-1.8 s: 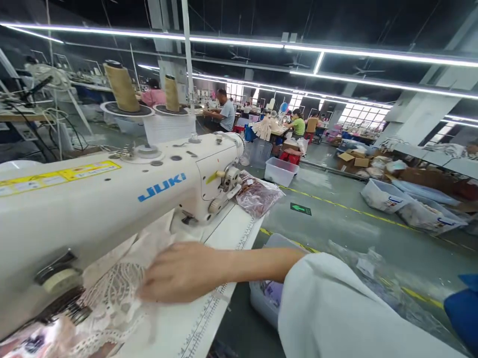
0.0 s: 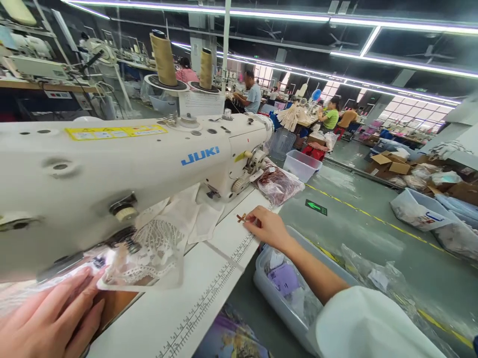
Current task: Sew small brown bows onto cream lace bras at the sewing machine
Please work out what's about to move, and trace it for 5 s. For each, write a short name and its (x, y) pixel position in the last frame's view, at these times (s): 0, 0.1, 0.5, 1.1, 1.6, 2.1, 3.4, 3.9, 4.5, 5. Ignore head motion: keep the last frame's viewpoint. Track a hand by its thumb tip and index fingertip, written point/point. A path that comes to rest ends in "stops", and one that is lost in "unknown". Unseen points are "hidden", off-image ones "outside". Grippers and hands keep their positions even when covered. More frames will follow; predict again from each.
cream lace bra: hidden (123, 261) (85, 280) (30, 296) (23, 302) (8, 311) stops
small brown bow: (241, 218) (243, 218) (100, 317) (101, 274) (102, 270) hidden hidden hidden hidden hidden
right hand: (248, 223)/(246, 221) (249, 222)/(248, 223) (120, 306)/(119, 311) (121, 265)/(124, 275) (117, 257)/(115, 263) (116, 257)/(107, 265) (117, 251)/(115, 258) (117, 250)/(123, 256) (117, 250)/(122, 259) (121, 251)/(120, 261)

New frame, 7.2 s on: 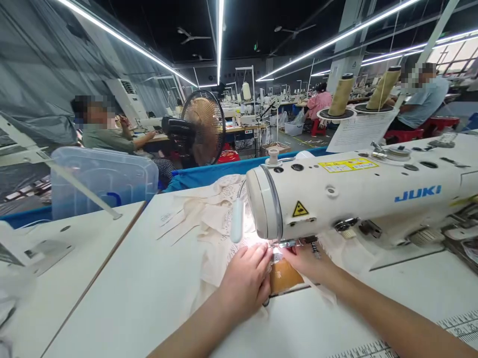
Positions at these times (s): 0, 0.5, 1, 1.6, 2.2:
right hand: (284, 246)/(287, 253) (282, 250)/(285, 254) (289, 255)/(283, 247) (289, 262)/(280, 249) (287, 263)/(283, 252)

